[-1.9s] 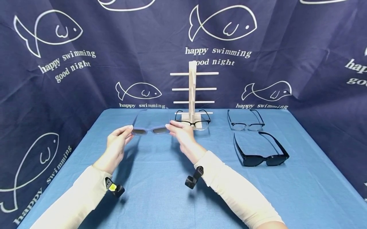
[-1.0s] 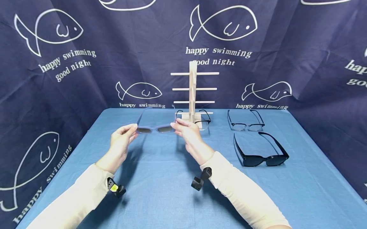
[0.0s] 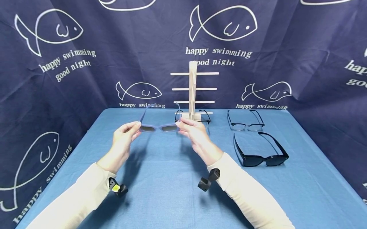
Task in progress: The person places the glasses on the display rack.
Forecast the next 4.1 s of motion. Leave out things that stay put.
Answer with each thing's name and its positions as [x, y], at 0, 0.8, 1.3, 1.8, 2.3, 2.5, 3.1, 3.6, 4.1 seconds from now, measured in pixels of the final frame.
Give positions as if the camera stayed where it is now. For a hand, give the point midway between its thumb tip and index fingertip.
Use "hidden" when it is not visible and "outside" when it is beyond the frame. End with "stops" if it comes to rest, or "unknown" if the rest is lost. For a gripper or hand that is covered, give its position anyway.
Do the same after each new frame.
blue-framed sunglasses: [159, 127] [167, 126] [171, 126] [174, 126] [177, 127] [179, 127] [183, 125] [186, 123] [190, 120]
left hand: [143, 123] [151, 123] [154, 122] [157, 123] [160, 123] [160, 123] [164, 121] [168, 119] [171, 117]
right hand: [181, 121] [191, 120] [195, 120] [199, 120] [203, 121] [203, 121] [209, 119] [212, 117] [214, 115]

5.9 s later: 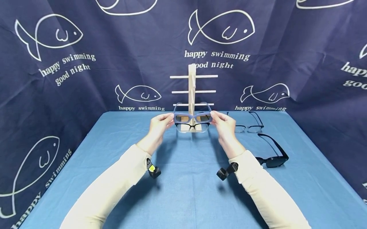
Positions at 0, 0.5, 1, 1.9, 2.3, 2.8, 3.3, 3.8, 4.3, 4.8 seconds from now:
left hand: [177, 115] [178, 114] [178, 112] [175, 113] [173, 113] [174, 113] [175, 113] [177, 114] [182, 114] [188, 116]
right hand: [215, 112] [215, 110] [215, 109] [217, 109] [217, 110] [220, 112] [224, 114] [233, 115] [243, 118] [252, 119]

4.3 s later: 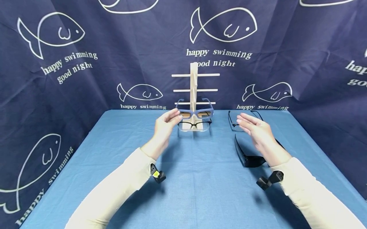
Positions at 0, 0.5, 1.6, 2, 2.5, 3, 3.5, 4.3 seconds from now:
left hand: [183, 113] [190, 115] [208, 124] [211, 126] [216, 126] [223, 129] [226, 133] [238, 142]
right hand: [245, 117] [254, 118] [269, 124] [277, 125] [282, 128] [288, 132] [292, 137] [293, 145]

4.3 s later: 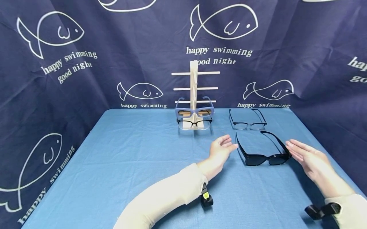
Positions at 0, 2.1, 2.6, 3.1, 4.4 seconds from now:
black sunglasses: [267, 157] [267, 157] [266, 156] [266, 155] [268, 145]
left hand: [238, 141] [248, 153] [248, 152] [248, 150] [248, 138]

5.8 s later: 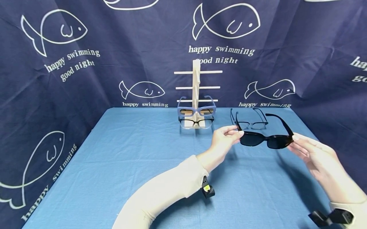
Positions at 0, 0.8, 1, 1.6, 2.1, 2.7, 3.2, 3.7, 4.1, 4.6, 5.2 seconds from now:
black sunglasses: [266, 137] [263, 134] [262, 132] [255, 129] [252, 128] [247, 125] [244, 122] [239, 119] [235, 117] [232, 117] [228, 114]
left hand: [246, 130] [242, 126] [240, 125] [235, 121] [231, 119] [226, 118] [223, 115] [218, 112] [215, 110] [210, 111] [207, 108]
right hand: [299, 137] [296, 133] [295, 132] [289, 129] [283, 127] [278, 124] [274, 120] [268, 117] [264, 115] [260, 114] [256, 111]

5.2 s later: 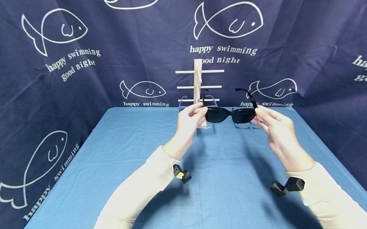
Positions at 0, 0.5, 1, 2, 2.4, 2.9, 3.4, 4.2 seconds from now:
black sunglasses: [231, 112] [228, 110] [224, 109] [216, 107] [211, 107] [209, 107] [208, 105] [205, 103]
left hand: [209, 106] [206, 103] [202, 103] [194, 101] [190, 101] [189, 101] [187, 101] [185, 98]
right hand: [259, 108] [257, 106] [253, 105] [243, 102] [239, 102] [236, 101] [235, 99] [231, 98]

